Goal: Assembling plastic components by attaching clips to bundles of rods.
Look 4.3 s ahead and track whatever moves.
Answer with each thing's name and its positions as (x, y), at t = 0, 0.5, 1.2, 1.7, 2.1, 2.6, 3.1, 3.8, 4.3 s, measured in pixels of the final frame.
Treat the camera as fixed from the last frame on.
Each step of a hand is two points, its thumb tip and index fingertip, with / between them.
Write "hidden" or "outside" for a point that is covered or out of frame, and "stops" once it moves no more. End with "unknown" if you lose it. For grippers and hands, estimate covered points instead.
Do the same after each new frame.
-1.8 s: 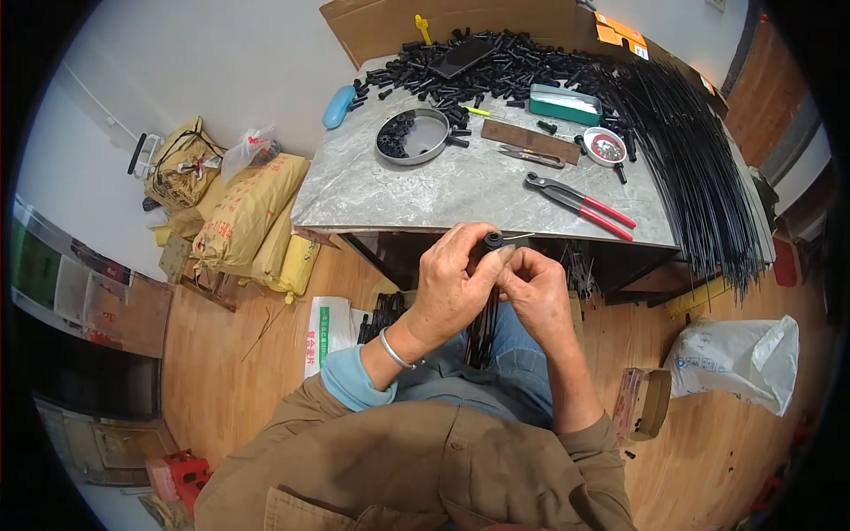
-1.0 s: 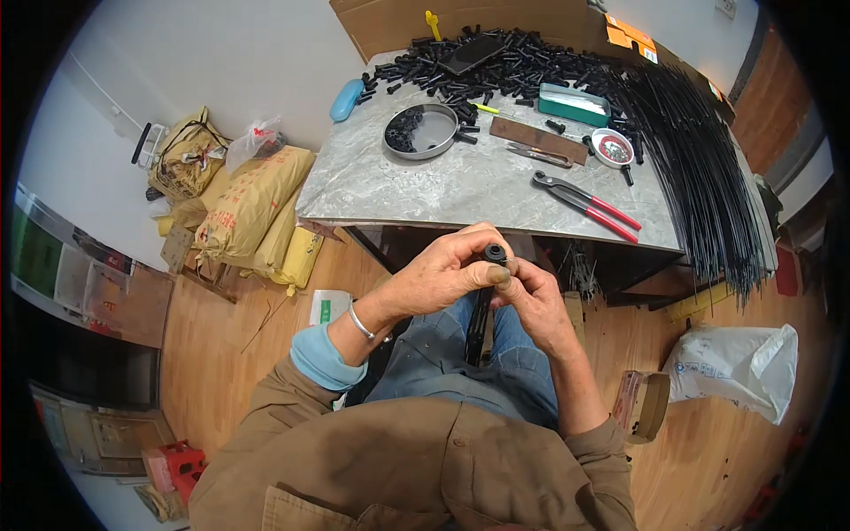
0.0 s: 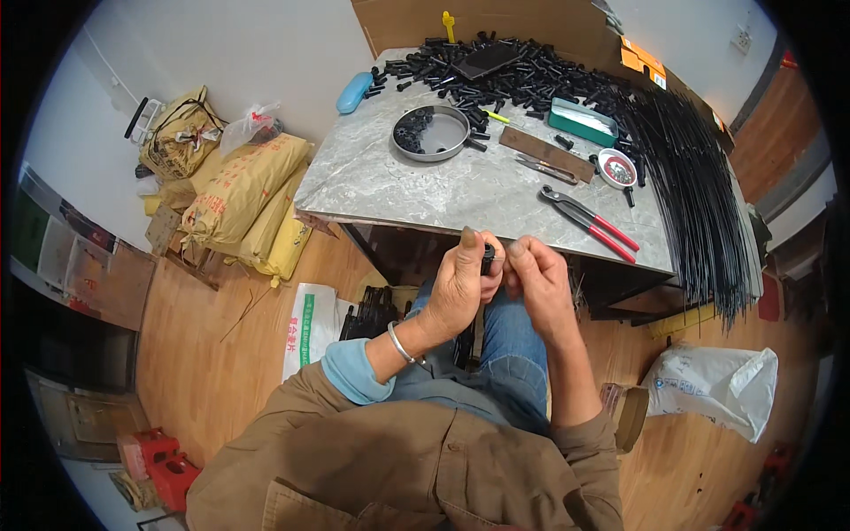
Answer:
black rod bundle with round plastic hub: (473, 312) (465, 312) (460, 325) (456, 330) (447, 329) (444, 330) (442, 333) (448, 339) (451, 342)
red-handled pincers: (587, 219) (584, 216) (555, 272) (547, 274) (527, 286) (527, 296) (530, 302) (533, 333) (523, 334)
left hand: (466, 229)/(495, 272) (455, 228)/(483, 270) (465, 226)/(497, 263) (465, 221)/(496, 258) (463, 221)/(498, 258) (459, 226)/(492, 267) (455, 232)/(487, 274) (474, 244)/(499, 288) (477, 250)/(502, 293)
right hand: (513, 248)/(508, 270) (569, 219)/(578, 220) (582, 284)/(592, 273) (582, 295)/(584, 282) (545, 303)/(555, 284) (542, 329)/(539, 314) (543, 335)/(542, 333) (538, 377)/(545, 370) (528, 354)/(515, 372)

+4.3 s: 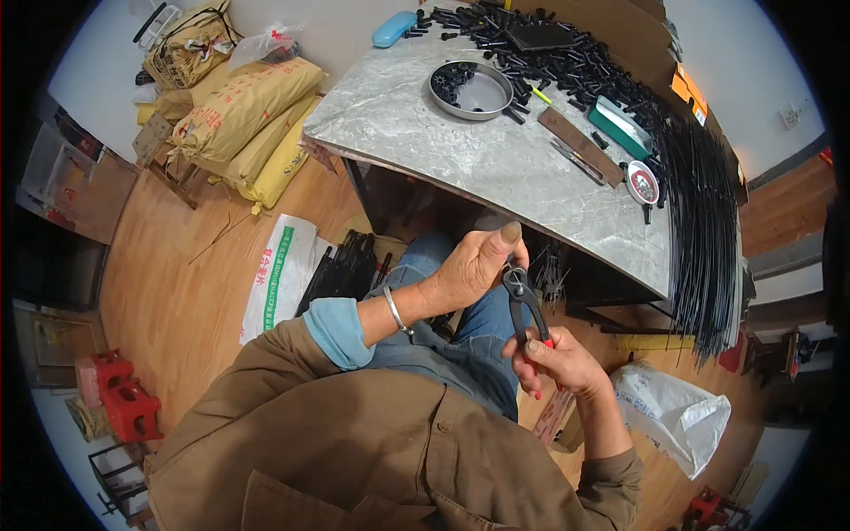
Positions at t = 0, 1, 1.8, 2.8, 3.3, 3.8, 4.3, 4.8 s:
black rod bundle with round plastic hub: (454, 316) (465, 294) (484, 269) (505, 250) (486, 239) (479, 234) stops
red-handled pincers: (529, 323) (623, 221) (663, 183) (566, 220) (540, 216) (531, 227) stops
left hand: (508, 226)/(513, 275) (498, 208)/(514, 252) (508, 202)/(530, 244) (510, 247)/(524, 216) (483, 233)/(504, 210) (469, 220)/(498, 208) stops
right hand: (529, 343)/(508, 358) (630, 232)/(636, 228) (649, 188)/(646, 200) (533, 218)/(521, 229) (513, 216)/(506, 221) (500, 230)/(491, 234) stops

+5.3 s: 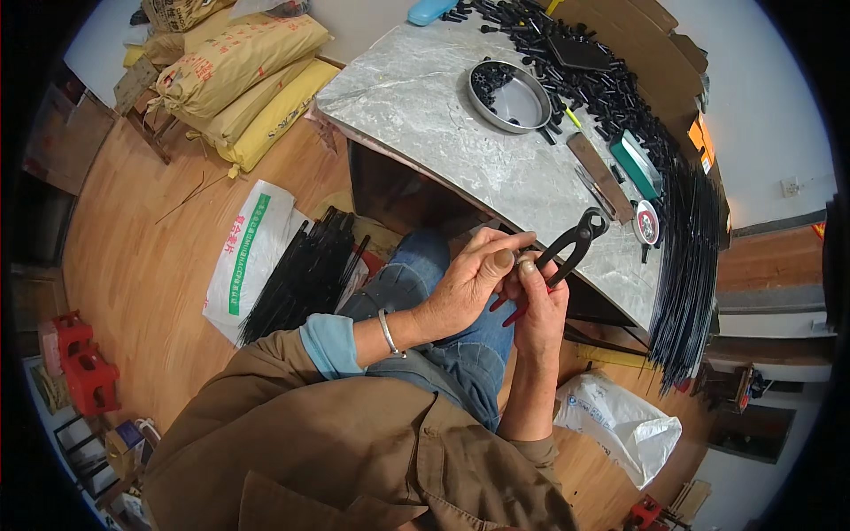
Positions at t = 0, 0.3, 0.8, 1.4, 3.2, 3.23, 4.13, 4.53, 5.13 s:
black rod bundle with round plastic hub: (513, 263) (512, 263) (423, 317) (453, 331) (278, 271) (278, 271) hidden hidden hidden
red-handled pincers: (556, 263) (556, 263) (536, 292) (538, 339) (592, 234) (602, 240) stops
bundle of hinged black rods: hidden hidden hidden hidden hidden hidden (692, 238) (691, 242) (758, 208)
left hand: (511, 251)/(533, 238) (511, 250)/(533, 239) (489, 203)/(510, 256) (519, 240)/(510, 287) (302, 164)/(298, 162) (310, 181)/(306, 179) (382, 261)/(382, 258) (387, 269)/(386, 260) (566, 300)/(558, 306)
right hand: (528, 260)/(518, 263) (527, 261)/(517, 263) (520, 308)/(511, 288) (527, 352)/(522, 343) (603, 243)/(618, 237) (618, 243)/(629, 239) (689, 251)/(685, 257) (682, 258)/(682, 262) (758, 262)/(761, 267)

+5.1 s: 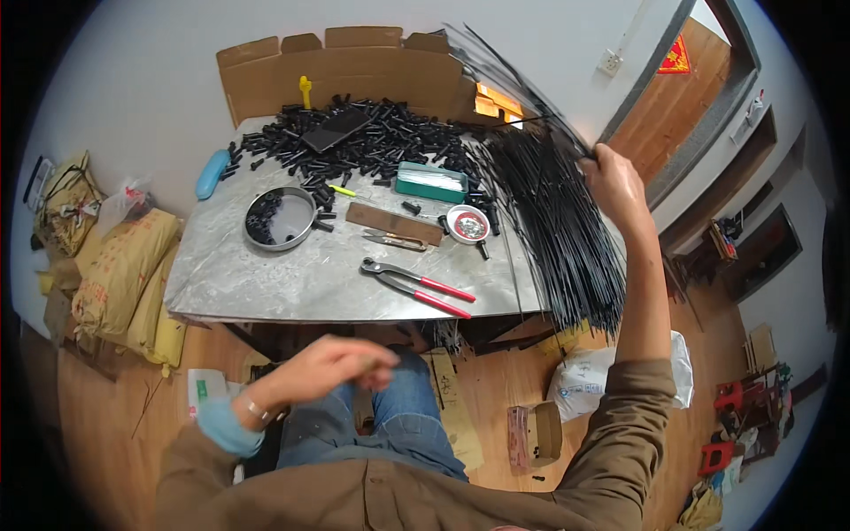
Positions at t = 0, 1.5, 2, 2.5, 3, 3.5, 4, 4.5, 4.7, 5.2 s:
red-handled pincers: (414, 284) (414, 284) (414, 284) (414, 284) (414, 284) (414, 284) (414, 284) (413, 282) (453, 276) (440, 262)
bundle of hinged black rods: (551, 119) (372, 174) (379, 176) (393, 186) (379, 176) (403, 186) (404, 185) (384, 186) (372, 197) (359, 248)
left hand: (371, 361)/(390, 364) (370, 132)/(381, 144) (378, 134)/(398, 146) (412, 156)/(399, 172) (393, 146)/(407, 154) (408, 150)/(428, 158) (416, 144)/(422, 154) (405, 164)/(418, 171) (399, 200)/(413, 191) (355, 302)/(382, 301)
right hand: (590, 162)/(600, 163) (402, 254)/(383, 254) (408, 265)/(399, 259) (413, 250)/(408, 254) (547, 211)/(537, 214) (466, 228)/(462, 232) (423, 264)/(431, 268) (441, 303)/(445, 284) (475, 287)/(480, 263) (397, 234)/(380, 223)

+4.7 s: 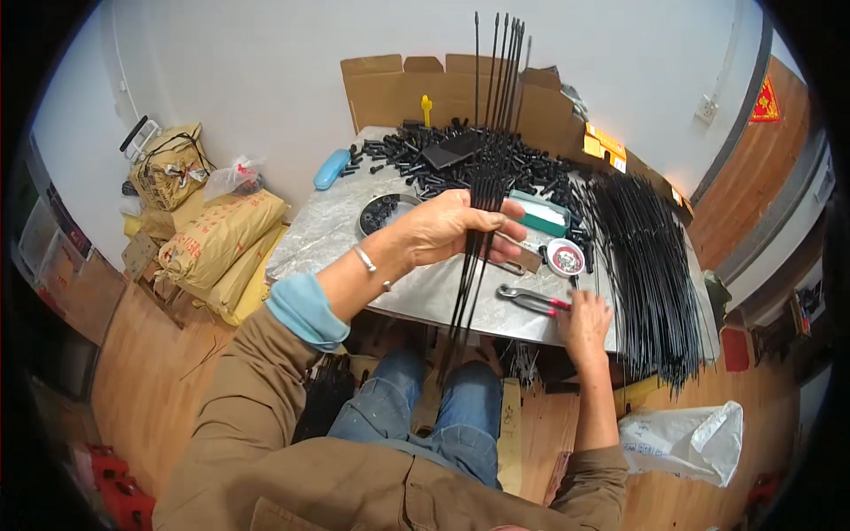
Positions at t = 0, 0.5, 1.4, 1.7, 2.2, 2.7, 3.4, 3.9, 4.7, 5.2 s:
red-handled pincers: (542, 303) (534, 287) stops
bundle of hinged black rods: (483, 212) (464, 257) (463, 276) (472, 276) (471, 254) (471, 255) (471, 269) stops
thin binding wire: hidden hidden hidden hidden hidden (557, 169) (508, 247) (511, 247) (513, 246) (503, 243)
left hand: (507, 218)/(519, 214) (454, 298)/(477, 303) (458, 350)/(484, 290) (496, 283)/(513, 250) (496, 260)/(501, 266) (496, 256)/(503, 260) (500, 262)/(505, 267) (503, 262)/(508, 266) (510, 260)/(520, 264) (506, 258)/(515, 262)
right hand: (560, 316)/(569, 294) (498, 253)/(485, 240) (463, 270)/(452, 266) (473, 278)/(464, 269) (533, 209)/(537, 209) (557, 178)/(552, 179) (514, 251)/(517, 245) (517, 252)/(522, 245) (522, 248)/(532, 245) (516, 247)/(526, 240)

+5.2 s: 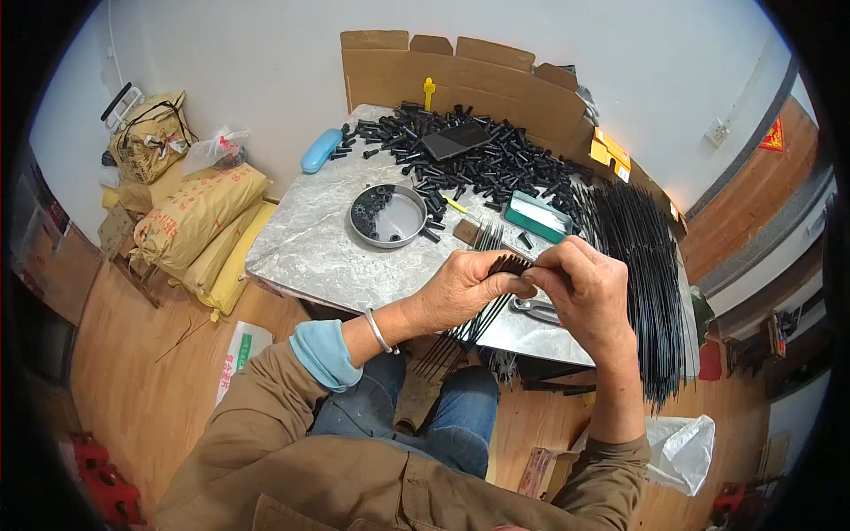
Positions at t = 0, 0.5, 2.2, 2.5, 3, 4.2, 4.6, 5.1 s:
bundle of hinged black rods: (483, 292) (478, 291) (494, 303) (486, 310) (494, 309) (486, 319) (485, 309) (467, 304)
thin binding wire: (523, 265) (516, 260) hidden hidden (573, 250) (551, 296) (545, 313) (460, 298)
left hand: (523, 281)/(530, 283) (515, 278)/(525, 274) (506, 334)/(518, 305) (483, 351)/(501, 301) (477, 348)/(489, 290) (470, 362)/(489, 302) (465, 363)/(487, 302) (459, 366)/(485, 302)
right hand: (536, 271)/(549, 266) (529, 263)/(543, 263) (512, 253)/(528, 257) (522, 249)/(532, 248) (485, 246)/(487, 242) (532, 253)/(527, 251) (528, 253)/(523, 247) (523, 252)/(520, 248)

